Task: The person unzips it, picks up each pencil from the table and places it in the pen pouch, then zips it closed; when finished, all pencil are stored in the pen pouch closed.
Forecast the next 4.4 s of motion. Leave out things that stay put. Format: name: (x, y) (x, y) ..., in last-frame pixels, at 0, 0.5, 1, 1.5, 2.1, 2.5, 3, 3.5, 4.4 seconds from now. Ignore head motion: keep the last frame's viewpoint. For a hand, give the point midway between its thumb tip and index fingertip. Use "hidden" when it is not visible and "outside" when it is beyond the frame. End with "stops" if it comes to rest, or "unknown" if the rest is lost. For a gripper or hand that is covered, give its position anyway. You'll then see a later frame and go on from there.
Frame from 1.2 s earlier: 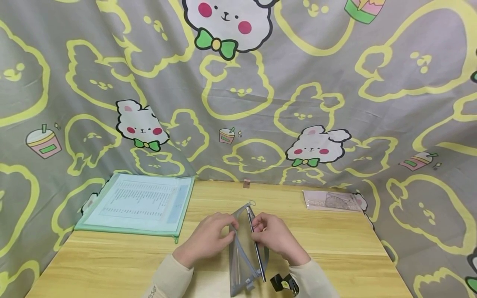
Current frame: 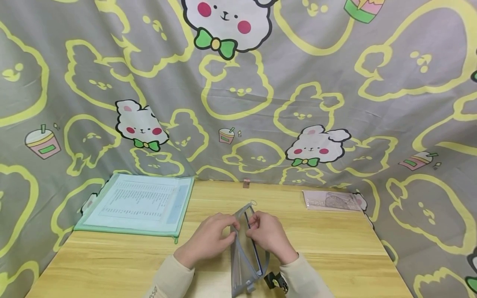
gray mesh pen pouch: (247, 251) (246, 250) (247, 250) (247, 250) (250, 252) (250, 255) (238, 255) (248, 229) (247, 224)
left hand: (237, 234) (236, 233) (236, 234) (234, 235) (238, 237) (241, 238) (240, 236) (231, 226) (217, 220)
right hand: (250, 232) (249, 232) (249, 233) (261, 226) (264, 211) (264, 210) (269, 212) (278, 213) (286, 215)

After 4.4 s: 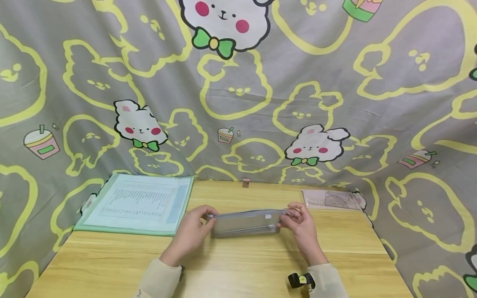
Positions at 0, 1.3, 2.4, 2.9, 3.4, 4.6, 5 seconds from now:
gray mesh pen pouch: (247, 223) (244, 224) (245, 225) (243, 224) stops
left hand: (217, 219) (214, 218) (213, 218) (219, 213) (271, 207) (268, 220) (267, 217)
right hand: (285, 214) (281, 224) (281, 226) (278, 227) (274, 227) stops

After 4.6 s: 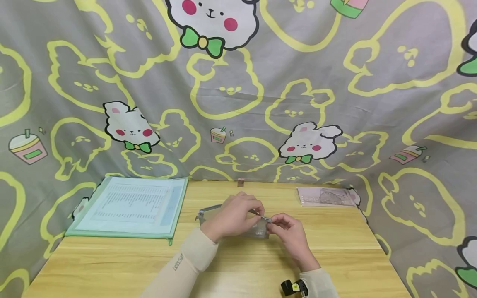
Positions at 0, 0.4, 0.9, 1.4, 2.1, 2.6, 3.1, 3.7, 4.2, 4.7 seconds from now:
gray mesh pen pouch: (234, 225) (234, 225) (234, 225) (235, 226) (243, 224) (248, 224) (247, 225) (249, 224) (248, 226) (246, 237)
left hand: (262, 219) (260, 216) (260, 217) (258, 217) (237, 214) (217, 212) (207, 215) (204, 213) (204, 215) (202, 217)
right hand: (269, 226) (267, 225) (267, 225) (270, 225) (279, 225) (286, 224) (286, 224) (289, 221) (288, 222) (284, 225)

